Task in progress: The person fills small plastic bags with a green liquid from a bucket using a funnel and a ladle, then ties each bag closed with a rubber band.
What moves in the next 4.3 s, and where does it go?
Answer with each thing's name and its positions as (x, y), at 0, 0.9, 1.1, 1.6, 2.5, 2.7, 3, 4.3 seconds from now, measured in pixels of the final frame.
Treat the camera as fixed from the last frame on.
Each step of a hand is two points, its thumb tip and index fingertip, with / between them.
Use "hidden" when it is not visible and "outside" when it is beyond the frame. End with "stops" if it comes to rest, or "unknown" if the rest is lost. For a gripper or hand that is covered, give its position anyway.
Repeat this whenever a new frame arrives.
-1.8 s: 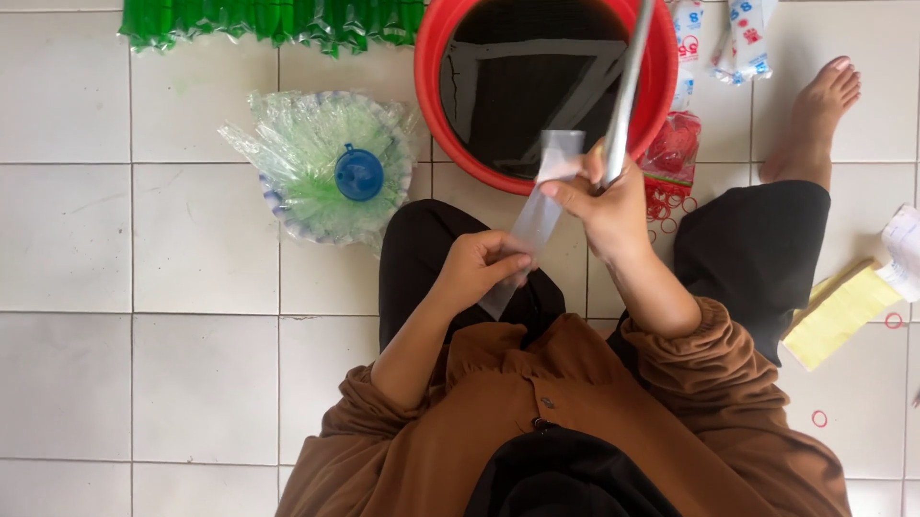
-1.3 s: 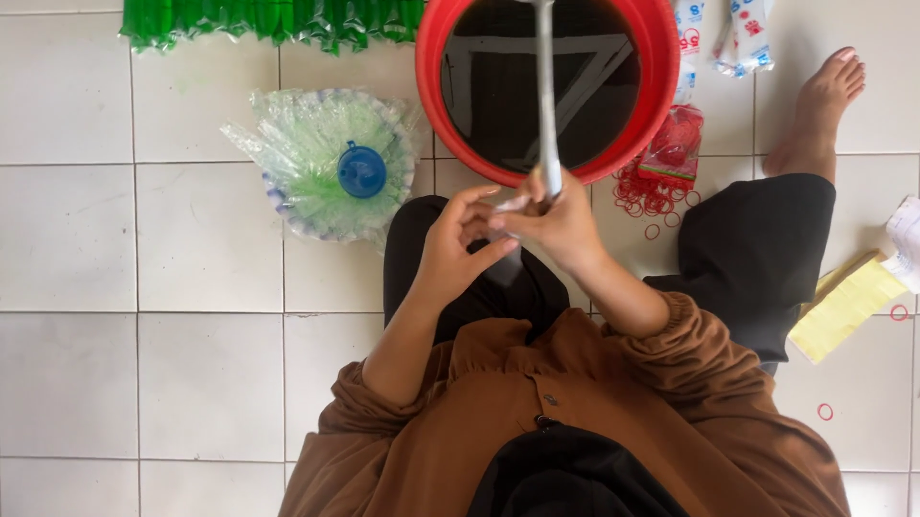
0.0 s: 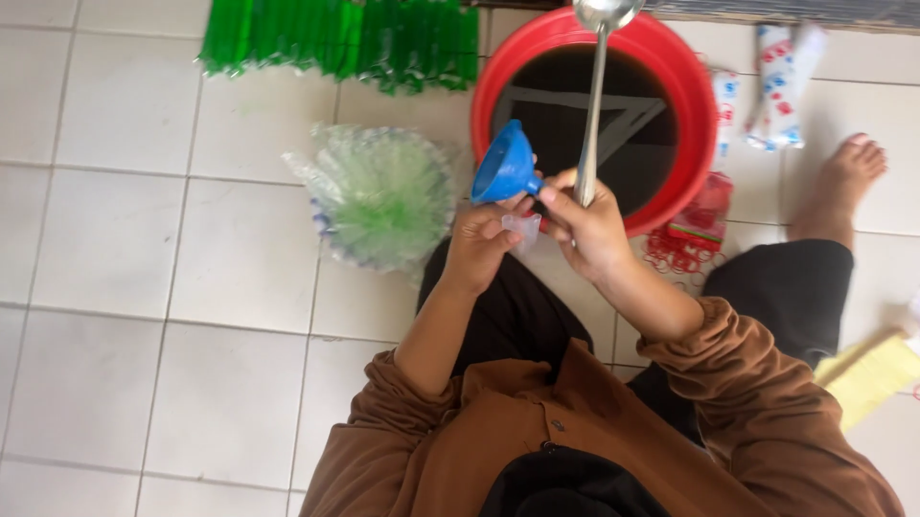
metal ladle: (598, 83) (789, 113) (792, 117) (730, 128) (598, 135) (553, 161) (630, 179) (645, 218)
blue plastic funnel: (505, 167) (660, 161) (659, 186) (633, 204) (608, 215) (602, 219) (559, 217) (568, 223)
small clear plastic bag: (520, 233) (573, 249) (575, 247) (577, 259) (551, 290) (557, 297) (526, 261) (552, 269)
left hand: (527, 229)/(519, 218) (586, 247)/(580, 241) (585, 248)/(578, 242) (589, 261)/(584, 253) (581, 253)/(580, 241) (575, 250)/(578, 233) (542, 240)/(538, 237) (553, 249)/(547, 250)
right hand: (537, 190)/(550, 185) (674, 176)/(679, 173) (687, 194)/(687, 195) (650, 212)/(658, 207) (605, 242)/(615, 233) (595, 248)/(600, 236) (652, 226)/(647, 228) (704, 216)/(682, 227)

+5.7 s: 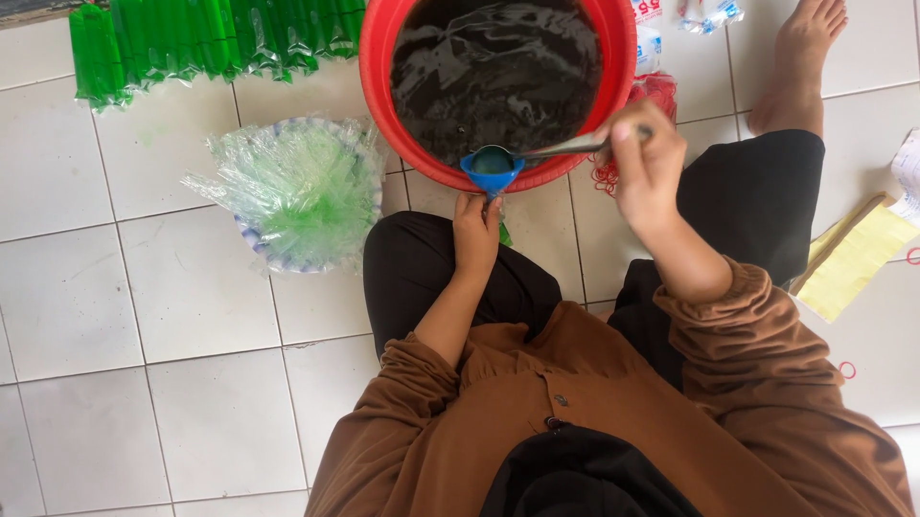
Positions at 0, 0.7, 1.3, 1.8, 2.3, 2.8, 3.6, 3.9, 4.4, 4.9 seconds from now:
metal ladle: (553, 149) (575, 108) (568, 135) (572, 101) (594, 110) (552, 164) (589, 123) (587, 118) (528, 204) (544, 199)
left hand: (497, 199)/(496, 204) (497, 199)/(496, 204) (497, 199)/(496, 202) (497, 198)/(496, 202) (497, 199)/(496, 203) (497, 197)/(493, 204) (497, 199)/(498, 204) (498, 198)/(497, 204) (495, 196)/(490, 196) (489, 193)/(492, 181)
right hand: (621, 124)/(605, 146) (633, 85)/(614, 100) (652, 111)/(628, 131) (652, 93)/(627, 105) (671, 83)/(654, 93) (605, 167)/(595, 177) (648, 87)/(637, 97) (676, 82)/(659, 97) (562, 254)/(553, 253) (606, 250)/(593, 247)

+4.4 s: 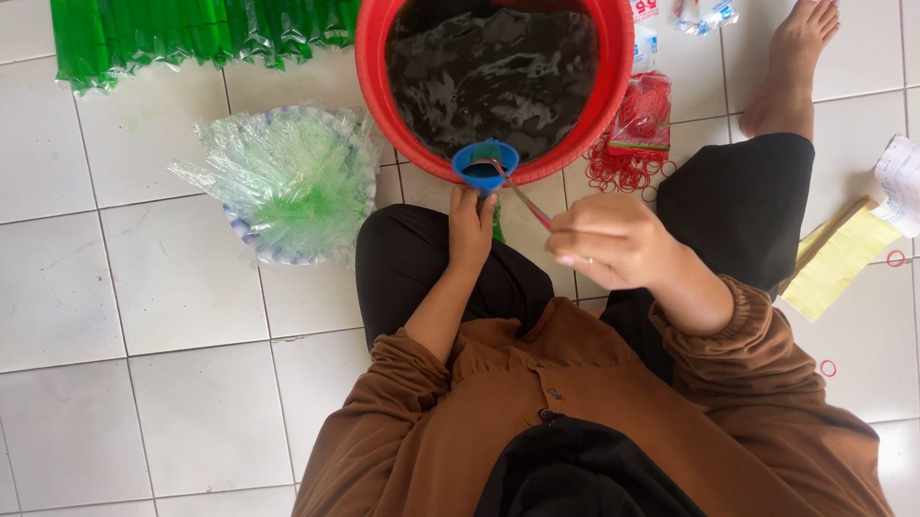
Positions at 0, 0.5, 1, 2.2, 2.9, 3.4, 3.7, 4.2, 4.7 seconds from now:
metal ladle: (526, 201) (544, 195) (569, 119) (523, 171) (596, 100) (557, 161) (534, 193) (585, 148) (627, 94)
left hand: (490, 193)/(485, 193) (485, 189)/(488, 178) (488, 187)/(482, 168) (479, 185)/(480, 173) (485, 184)/(481, 167) (480, 184)/(482, 172) (479, 186)/(473, 162) (483, 185)/(474, 159) (488, 186)/(484, 167)
right hand: (560, 252)/(550, 251) (604, 248)/(591, 245) (618, 91)/(603, 105) (603, 199)/(593, 208) (685, 63)/(666, 77) (639, 176)/(627, 185) (599, 241)/(590, 242) (624, 159)/(618, 168) (748, 107)/(727, 125)

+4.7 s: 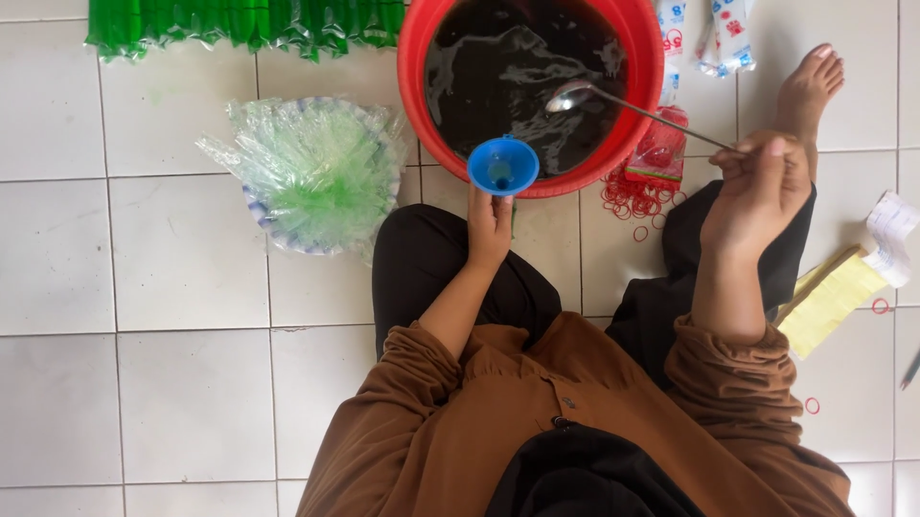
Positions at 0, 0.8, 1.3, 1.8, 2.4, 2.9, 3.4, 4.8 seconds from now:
metal ladle: (654, 118) (509, 181) (365, 225) (367, 207) stops
blue plastic funnel: (503, 167) (517, 173) (530, 180) (524, 176) (547, 150) (365, 165) stops
small clear plastic bag: (510, 218) hidden hidden hidden (520, 208) (521, 216) (522, 222) (586, 205)
left hand: (508, 192)/(506, 173) (515, 198)/(508, 174) (518, 204)/(520, 186) (523, 201)/(519, 175) (530, 195)/(536, 193) (532, 193)/(534, 192) (553, 220)/(545, 214) (574, 203)/(585, 191)
right hand: (772, 141)/(751, 156) (619, 226)/(603, 236) (422, 268)/(409, 261) (519, 197)/(552, 174) (554, 182)/(557, 167) (387, 166)/(376, 166) (566, 183)/(552, 160) (591, 183)/(595, 174)

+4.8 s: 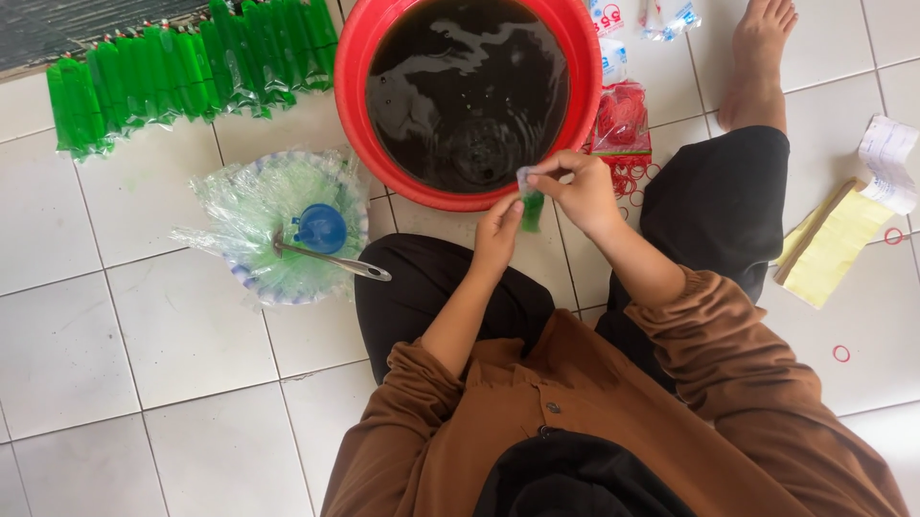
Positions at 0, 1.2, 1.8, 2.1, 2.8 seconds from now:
small clear plastic bag: (530, 203) (539, 244) (515, 196) (509, 207) (488, 195)
red rubber band: hidden hidden (632, 117) (515, 139) (504, 146)
left hand: (519, 203)/(529, 188) (545, 243)/(543, 232) (526, 196)/(527, 186) (522, 192)/(518, 188) (482, 172)/(477, 175)
right hand: (528, 181)/(529, 171) (591, 166)/(599, 155) (608, 105)/(612, 105) (511, 164)/(516, 151) (540, 140)/(539, 150)

